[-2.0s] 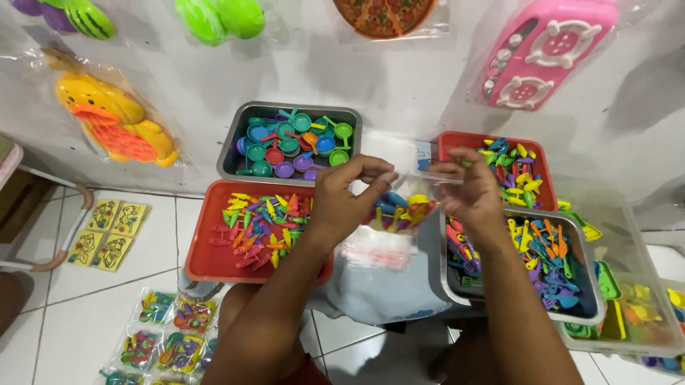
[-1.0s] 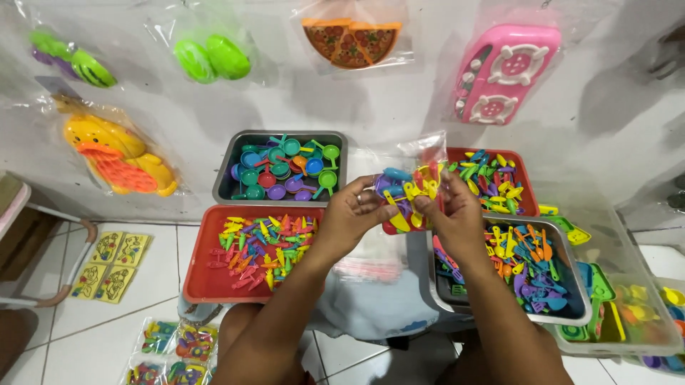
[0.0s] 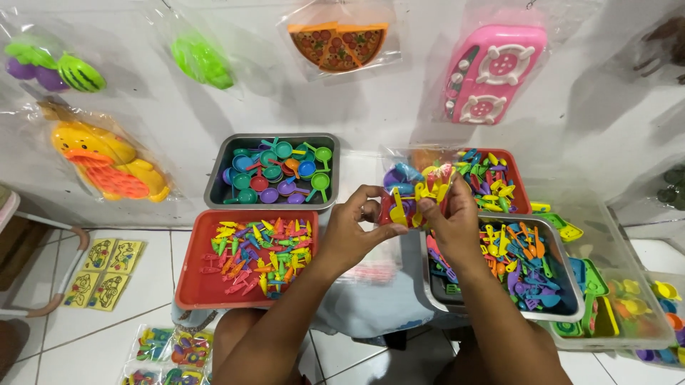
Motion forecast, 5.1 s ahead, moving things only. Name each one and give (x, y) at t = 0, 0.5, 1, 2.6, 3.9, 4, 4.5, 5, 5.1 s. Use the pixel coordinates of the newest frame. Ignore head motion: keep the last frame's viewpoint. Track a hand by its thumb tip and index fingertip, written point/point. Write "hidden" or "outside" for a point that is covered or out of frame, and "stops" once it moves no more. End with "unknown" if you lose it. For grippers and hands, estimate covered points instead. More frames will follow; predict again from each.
clear bag filled with colorful toy kitchenware: (415, 192) (396, 198) (394, 209) outside outside outside outside outside outside
left hand: (403, 229)/(389, 197) (391, 212)/(398, 195) (409, 223)/(418, 199) (218, 295)/(201, 272) outside outside outside (107, 363)/(81, 355) (106, 344)/(79, 335)
right hand: (423, 201)/(428, 179) (401, 206)/(410, 180) (373, 258)/(399, 173) (400, 249)/(384, 225) unknown

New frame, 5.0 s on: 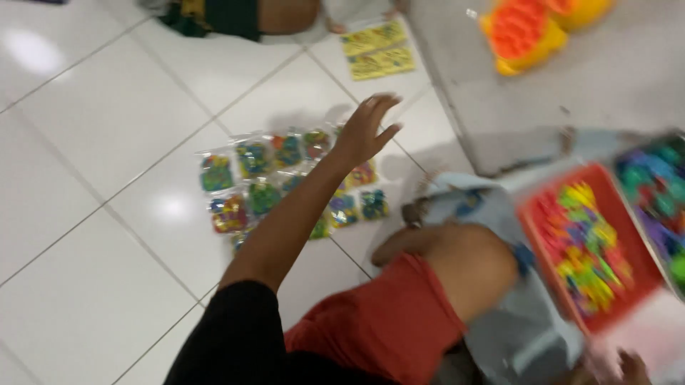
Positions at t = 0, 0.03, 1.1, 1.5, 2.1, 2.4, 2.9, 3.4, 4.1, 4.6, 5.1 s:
left hand: (395, 132)/(396, 105) (419, 125)/(423, 97) outside outside outside outside outside outside outside outside outside

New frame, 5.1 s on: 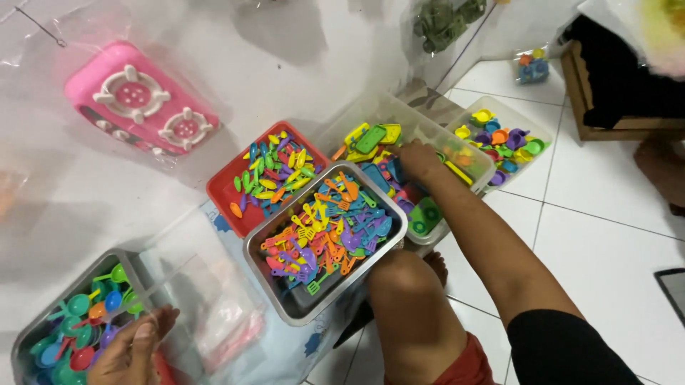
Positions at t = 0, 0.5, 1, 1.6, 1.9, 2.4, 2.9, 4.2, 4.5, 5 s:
empty clear plastic bag: (177, 287) (160, 292) (122, 319) (148, 314) (151, 319) (161, 330) (174, 340) (173, 355) (166, 355) (163, 354)
small blue toy stove with yellow burners: (394, 170) (359, 131) (133, 286) (164, 254) (152, 273) (159, 280) (165, 275) (159, 301) (159, 308) (143, 303)
left hand: (144, 334)/(155, 326) (121, 313)/(143, 300) (114, 330)/(126, 312) (131, 339)/(132, 329) (129, 340)/(135, 325) (127, 335)/(136, 319) (137, 331)/(136, 315) (138, 330)/(137, 308) (138, 329)/(137, 307) (119, 328)/(115, 306)
right hand: (404, 165)/(386, 148) (364, 144)/(365, 134) (161, 268)/(124, 227) (174, 251)/(174, 224) (163, 265)/(158, 244) (168, 277)/(154, 256) (170, 268)/(161, 248) (173, 289)/(159, 276) (163, 302)/(149, 292) (150, 306)/(132, 268)

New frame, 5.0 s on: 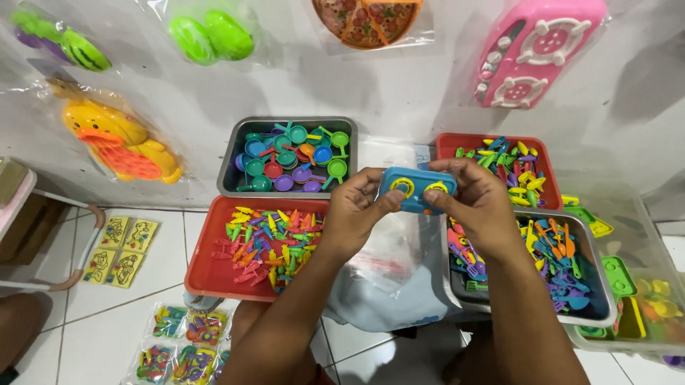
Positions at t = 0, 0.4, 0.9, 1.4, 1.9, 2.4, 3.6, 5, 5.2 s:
empty clear plastic bag: (396, 235) (399, 224) (403, 210) (406, 203) (407, 195) (419, 186) (422, 186) (451, 145) (445, 160)
small blue toy stove with yellow burners: (417, 190) (416, 193) (414, 190) (409, 202) (410, 196) (421, 202) (414, 201) (447, 169) (440, 181)
left hand: (398, 193)/(397, 176) (399, 193)/(397, 177) (393, 185)/(391, 164) (391, 185)/(395, 176) (402, 200)/(391, 156) (408, 206)/(407, 188) (408, 198)/(407, 175) outside/(409, 250) (397, 200)/(367, 142)
right hand: (425, 197)/(430, 162) (449, 184)/(455, 172) (437, 194)/(440, 173) (441, 190)/(439, 182) (435, 195)/(441, 183) (462, 187)/(462, 162) (443, 198)/(448, 193) (474, 170)/(489, 162) (470, 175)/(476, 163)

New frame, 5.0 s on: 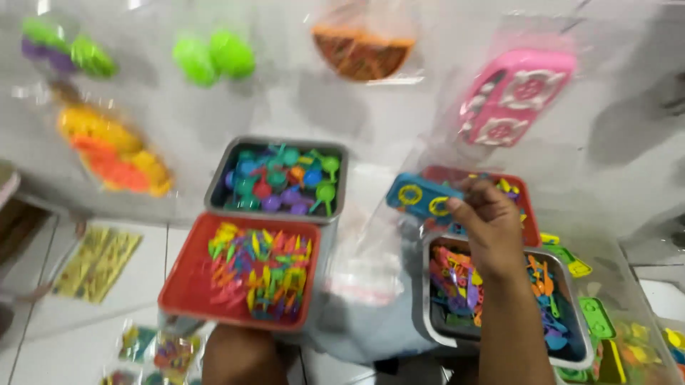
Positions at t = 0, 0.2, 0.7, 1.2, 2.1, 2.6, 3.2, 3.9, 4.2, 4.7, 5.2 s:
empty clear plastic bag: (428, 176) (421, 191) (403, 214) (393, 215) (400, 214) (401, 200) (400, 194) (401, 193) (412, 185) (415, 195) (413, 184)
small blue toy stove with yellow burners: (424, 199) (417, 210) (398, 228) (390, 239) (391, 247) (388, 233) (386, 239) (388, 241) (391, 234) (392, 245) (389, 244)
left hand: outside/(350, 285) (366, 230)/(341, 171) (382, 249)/(383, 236) (377, 244)/(380, 232) (376, 237)/(386, 229) (376, 240)/(380, 217) (373, 235)/(377, 216) (374, 231)/(381, 215) (378, 241)/(375, 200) (381, 237)/(384, 215) (381, 233)/(385, 212)
right hand: (449, 202)/(463, 195) (445, 206)/(451, 195) (424, 217)/(430, 213) (409, 235)/(412, 233) (401, 237)/(399, 230) (404, 232)/(407, 214) (420, 219)/(418, 214) (410, 224)/(409, 214) (409, 235)/(409, 218) (410, 238)/(407, 235) (414, 219)/(406, 215)

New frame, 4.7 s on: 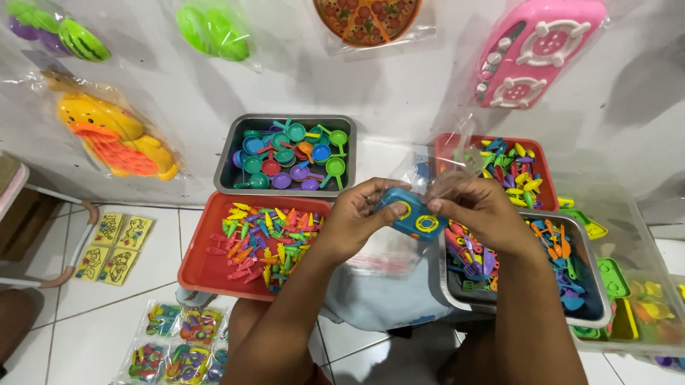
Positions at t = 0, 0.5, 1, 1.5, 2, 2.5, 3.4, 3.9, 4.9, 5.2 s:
empty clear plastic bag: (437, 163) (435, 150) (414, 145) (409, 140) (433, 145) (426, 165) (420, 136) (424, 135) (429, 134) (433, 137)
small blue toy stove with yellow burners: (413, 215) (411, 214) (392, 213) (404, 207) (408, 210) (410, 225) (399, 209) (398, 214) (397, 210) (410, 204)
left hand: (403, 206)/(405, 184) (403, 202)/(406, 181) (382, 186)/(391, 179) (389, 199)/(392, 180) (398, 214)/(397, 195) (402, 224)/(402, 212) (394, 194)/(396, 181) (396, 206)/(399, 184) (393, 195)/(398, 183) (395, 209)/(398, 194)
right hand: (431, 207)/(428, 204) (435, 187)/(427, 184) (413, 217)/(410, 193) (423, 205)/(423, 187) (444, 182)/(440, 175) (466, 174)/(458, 154) (419, 216)/(420, 187) (419, 209)/(419, 195) (417, 209)/(422, 191) (426, 198)/(427, 186)

